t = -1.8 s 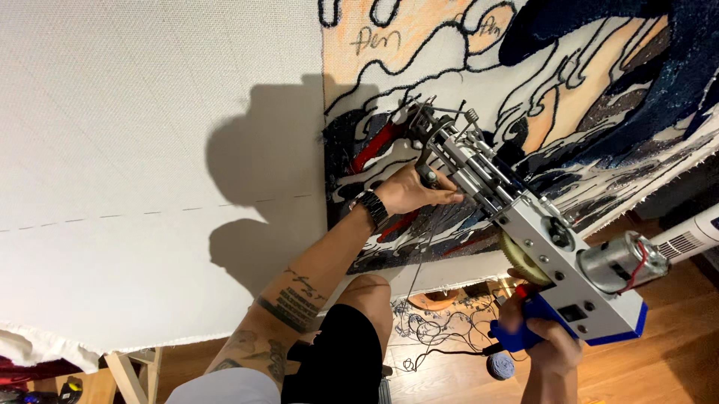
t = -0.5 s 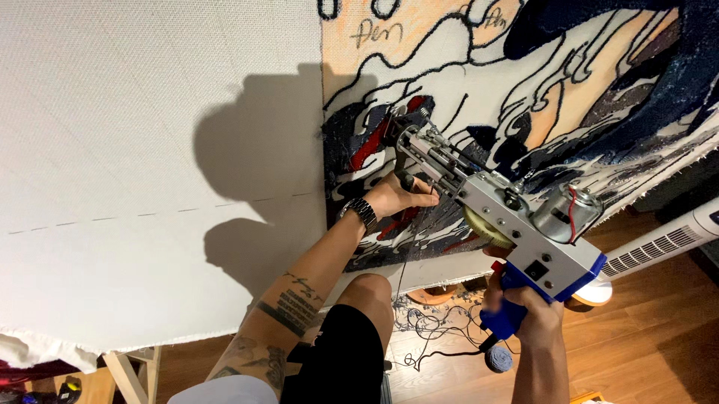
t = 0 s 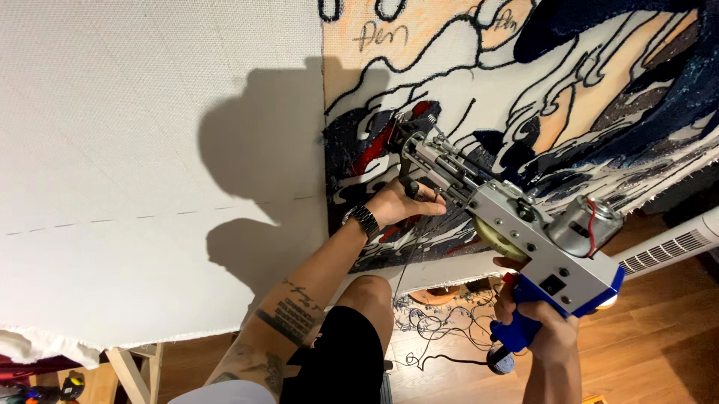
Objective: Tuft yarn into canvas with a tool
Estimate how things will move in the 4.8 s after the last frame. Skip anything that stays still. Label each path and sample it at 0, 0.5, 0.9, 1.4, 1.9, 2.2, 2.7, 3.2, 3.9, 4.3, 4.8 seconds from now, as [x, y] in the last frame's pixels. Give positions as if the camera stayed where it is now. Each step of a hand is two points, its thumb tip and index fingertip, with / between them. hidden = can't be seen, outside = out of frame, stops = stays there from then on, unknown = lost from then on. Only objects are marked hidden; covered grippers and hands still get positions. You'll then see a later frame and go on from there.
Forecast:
silver and blue tufting gun: [519, 233] [520, 234] [521, 234] [515, 232] [492, 212] [486, 205] [487, 197] [500, 210] [545, 261] [525, 248] [520, 242]
left hand: [443, 209]/[443, 207] [445, 211]/[443, 208] [443, 210]/[440, 207] [445, 209]/[439, 206] [433, 183]/[418, 184] [429, 180]/[418, 174] [425, 155]/[411, 159] [436, 175]/[425, 182] [463, 214]/[450, 213] [451, 213]/[440, 209] [445, 209]/[434, 207]
right hand: [522, 307]/[500, 263] [524, 313]/[507, 271] [523, 311]/[504, 270] [519, 309]/[500, 269] [488, 287]/[486, 263] [486, 274]/[479, 245] [485, 271]/[475, 248] [497, 282]/[489, 252] [541, 349]/[521, 299] [525, 332]/[506, 282] [521, 323]/[504, 277]

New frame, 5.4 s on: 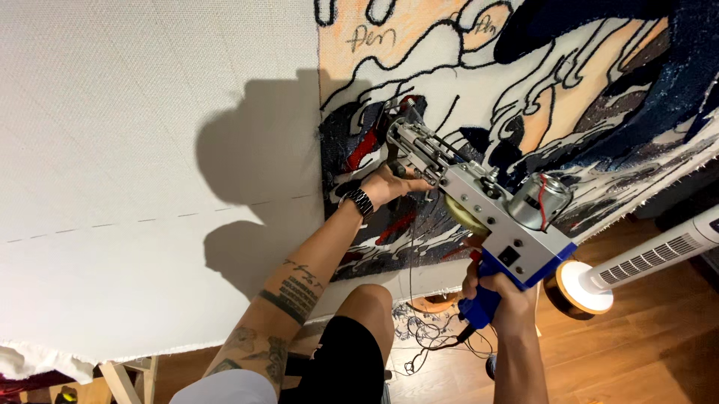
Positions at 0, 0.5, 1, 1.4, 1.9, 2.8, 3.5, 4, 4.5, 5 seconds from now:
silver and blue tufting gun: [486, 209] [474, 196] [483, 198] [507, 220] [533, 253] [560, 260] [518, 259] [510, 264] [496, 272] [524, 312]
left hand: [432, 175]/[400, 167] [418, 175]/[402, 165] [417, 177]/[416, 177] [439, 186]/[421, 193] [455, 205]/[442, 208] [446, 164]/[452, 180] [433, 225]/[424, 226] [428, 247]/[428, 241] [411, 265]/[399, 269] [412, 289]/[395, 302]
right hand: [484, 281]/[478, 245] [470, 266]/[461, 245] [475, 269]/[466, 242] [508, 295]/[499, 261] [533, 337]/[518, 294] [554, 350]/[531, 309] [519, 339]/[491, 290] [533, 322]/[509, 302] [561, 305]/[601, 265] [377, 277]/[382, 273]

